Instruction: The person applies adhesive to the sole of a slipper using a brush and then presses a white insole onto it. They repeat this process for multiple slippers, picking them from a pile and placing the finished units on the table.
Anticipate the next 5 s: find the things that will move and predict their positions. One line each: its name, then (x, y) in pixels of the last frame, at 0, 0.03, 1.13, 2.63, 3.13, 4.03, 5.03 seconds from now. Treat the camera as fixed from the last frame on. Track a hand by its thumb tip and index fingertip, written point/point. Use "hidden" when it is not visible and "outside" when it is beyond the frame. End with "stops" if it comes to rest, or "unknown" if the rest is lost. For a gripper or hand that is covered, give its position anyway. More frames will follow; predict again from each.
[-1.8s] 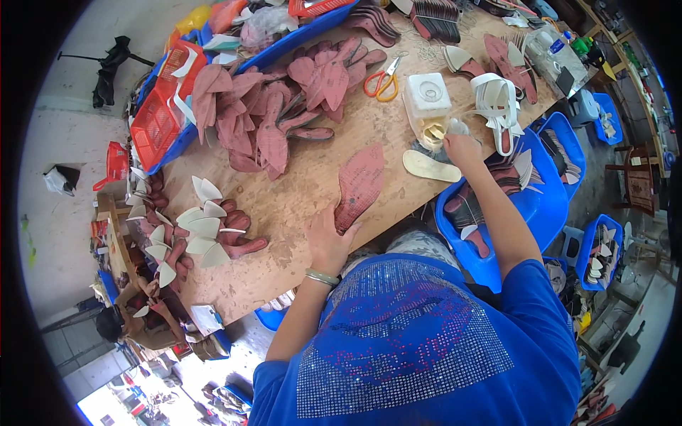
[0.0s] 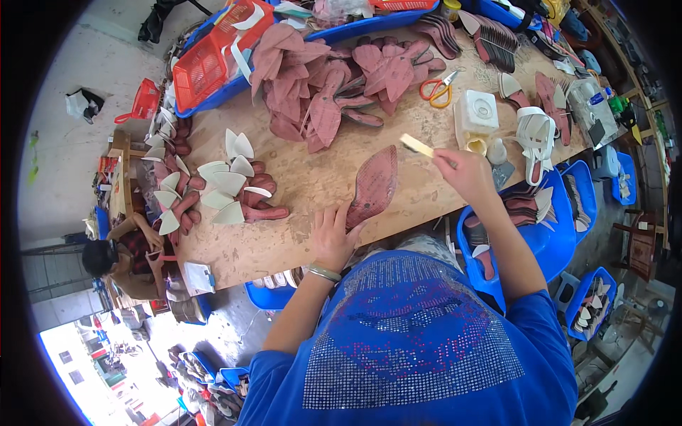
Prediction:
cream-handled glue brush: (426, 151) (417, 153) (412, 168) (403, 173) (406, 175) (399, 173) (298, 167)
maroon sole with white toe: (371, 192) (370, 193) (290, 223) (258, 210) stops
left hand: (363, 224)/(348, 201) (362, 225)/(347, 202) (297, 241)/(290, 235) (266, 218)/(263, 214) (270, 218)/(271, 215) (275, 223)/(277, 220) (274, 224)/(276, 220)
right hand: (432, 163)/(431, 159) (429, 165)/(428, 160) (422, 171)/(425, 164) (415, 179)/(419, 172) (417, 182)/(421, 175) (410, 180)/(415, 171) (303, 191)/(306, 183)

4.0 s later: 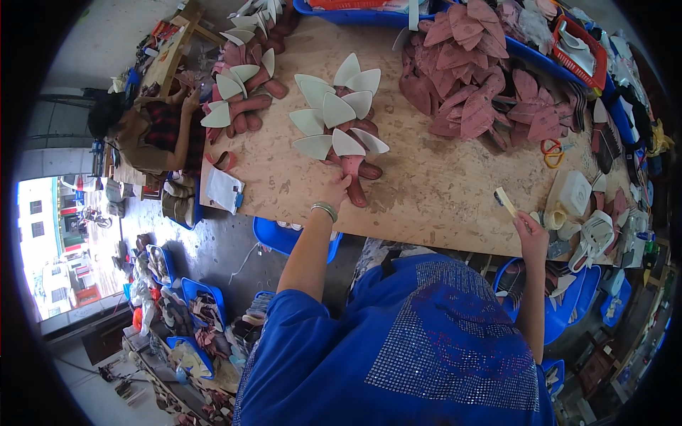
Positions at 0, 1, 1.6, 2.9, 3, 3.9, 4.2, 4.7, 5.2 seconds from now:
cream-handled glue brush: (509, 207) (430, 143) (396, 114) (487, 159) (517, 170) (579, 288) (587, 278) (586, 257) (590, 271)
left hand: (351, 176)/(351, 173) (349, 177)/(351, 172) (352, 173)/(355, 168) (342, 181)/(338, 178) (361, 178)/(354, 174) (547, 139)/(541, 99) (550, 103)/(543, 101) (569, 132)/(534, 101) (547, 130)/(548, 125)
right hand: (517, 220)/(521, 214) (424, 170)/(427, 163) (394, 132)/(395, 129) (493, 193)/(494, 181) (523, 196)/(522, 182) (575, 304)/(571, 286) (583, 295)/(580, 278) (584, 274)/(579, 258) (581, 282)/(580, 269)

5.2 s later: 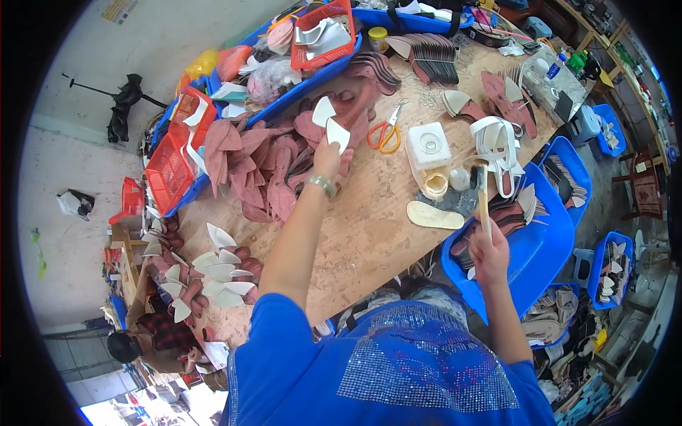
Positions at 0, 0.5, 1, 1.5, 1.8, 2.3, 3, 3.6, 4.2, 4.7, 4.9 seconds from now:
cream-handled glue brush: (484, 204) (338, 201) (387, 158) (414, 171) (448, 197) (441, 184) (403, 225) (391, 176) (374, 255) (367, 245) (341, 268)
maroon sole with white toe: (335, 109) (340, 244) (364, 212) (373, 232) (357, 238) (370, 237) (367, 245) (343, 267) (322, 270) (324, 279) (330, 275)
maroon sole with white toe: (348, 126) (342, 240) (345, 267) (348, 252) stops
left hand: (337, 143)/(340, 135) (314, 251)/(319, 237) (329, 270)/(330, 257) (380, 244)/(389, 242) (359, 249)/(368, 240) (373, 247)/(386, 243) (378, 252)/(388, 245) (356, 265)/(372, 260) (345, 285)/(319, 265) (340, 293)/(315, 272) (341, 293)/(318, 272)
right hand: (480, 229)/(472, 215) (351, 223)/(354, 214) (382, 181)/(391, 179) (404, 194)/(409, 186) (457, 211)/(458, 202) (445, 192)/(450, 194) (422, 238)/(419, 230) (405, 190)/(403, 180) (402, 262)/(398, 256) (398, 255)/(392, 248) (370, 278)/(365, 272)

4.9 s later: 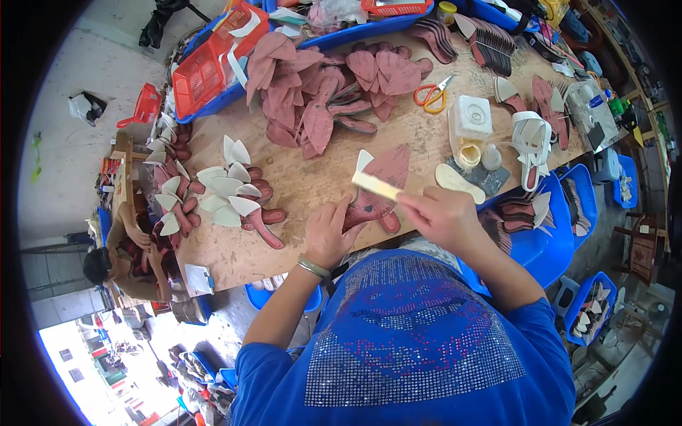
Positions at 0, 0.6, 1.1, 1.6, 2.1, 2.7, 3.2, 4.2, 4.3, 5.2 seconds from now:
cream-handled glue brush: (384, 190) (409, 152) (382, 162) (393, 164) (404, 171) (403, 173) (460, 180) (467, 173) (460, 172) (436, 168)
maroon sole with white toe: (377, 190) (369, 196) (345, 224) (263, 243) (254, 229) stops
maroon sole with white toe: (378, 197) (378, 197) (378, 197) (378, 197) (378, 197) (378, 197) (368, 191) (427, 172) (426, 173) (362, 183)
left hand: (362, 226)/(347, 196) (360, 231)/(345, 206) (356, 247)/(333, 224) (282, 242)/(282, 236) (274, 224)/(279, 226) (274, 229)/(284, 233) (381, 204)/(366, 204) (413, 193)/(421, 195) (411, 194)/(420, 197) (364, 210)/(346, 183)
right hand: (410, 208)/(408, 200) (425, 164)/(428, 163) (406, 177)/(403, 171) (415, 171)/(415, 165) (424, 183)/(425, 176) (424, 185)/(425, 179) (474, 193)/(476, 186) (477, 187)/(477, 186) (471, 187)/(471, 185) (455, 180)/(454, 171)

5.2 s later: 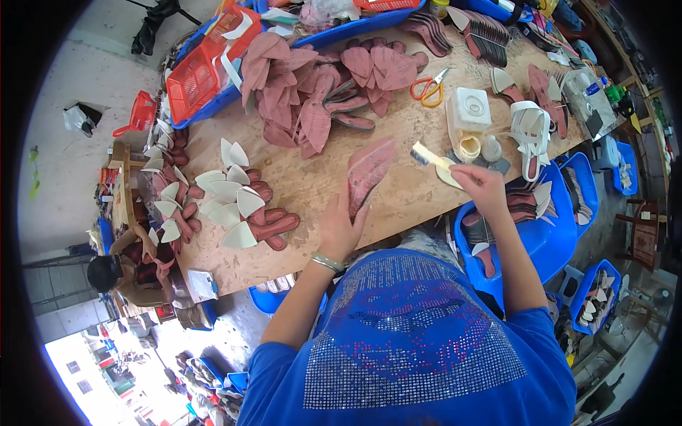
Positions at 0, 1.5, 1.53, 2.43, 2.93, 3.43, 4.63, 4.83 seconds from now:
cream-handled glue brush: (437, 161) (430, 163) (429, 160) (364, 183) (390, 150) (391, 160) (406, 170) (404, 170)
maroon sole with white toe: (364, 179) (382, 184) (382, 186) (357, 197) (335, 213) (284, 227) (273, 230) (273, 231)
left hand: (366, 207)/(346, 180) (375, 215)/(362, 190) (373, 218)/(361, 193) (355, 229)/(340, 208) (347, 243)/(329, 223) (293, 245)/(288, 242) (280, 239)/(266, 237) (283, 242)/(266, 237)
right hand: (457, 172)/(456, 164) (445, 179)/(444, 172) (445, 174)/(444, 166) (390, 193)/(391, 191) (403, 155)/(403, 150) (409, 163)/(410, 158) (422, 178)/(423, 173) (421, 177)/(422, 171)

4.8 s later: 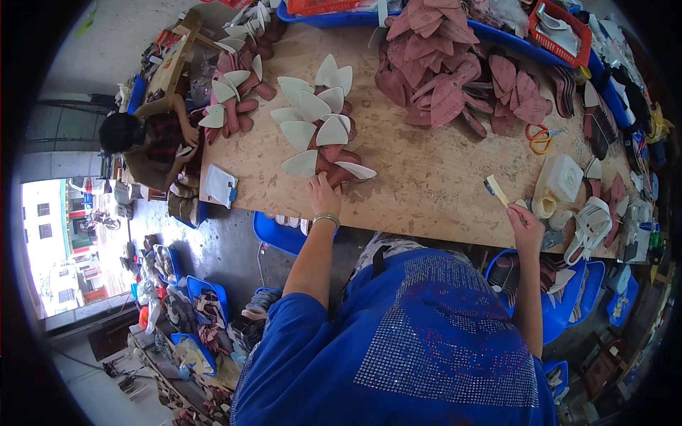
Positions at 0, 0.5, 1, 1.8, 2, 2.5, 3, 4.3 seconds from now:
cream-handled glue brush: (500, 195) (497, 193) (498, 194) (542, 210) (557, 232) (560, 141) (553, 128) (548, 217)
maroon sole with white toe: hidden hidden hidden (534, 111) (534, 111) (534, 111) (531, 116) (490, 206)
left hand: (339, 187)/(325, 173) (341, 186)/(323, 171) (346, 191)/(326, 176) (512, 130)/(506, 109) (520, 119)/(514, 111) (519, 148)/(521, 146) (435, 223)/(438, 222) (484, 216)/(485, 222)
right hand: (511, 211)/(512, 206) (508, 209)/(510, 204) (508, 212)/(510, 207) (544, 234)/(545, 229) (553, 253)/(559, 246) (551, 145)/(544, 146) (535, 127)/(539, 124) (547, 227)/(549, 225)

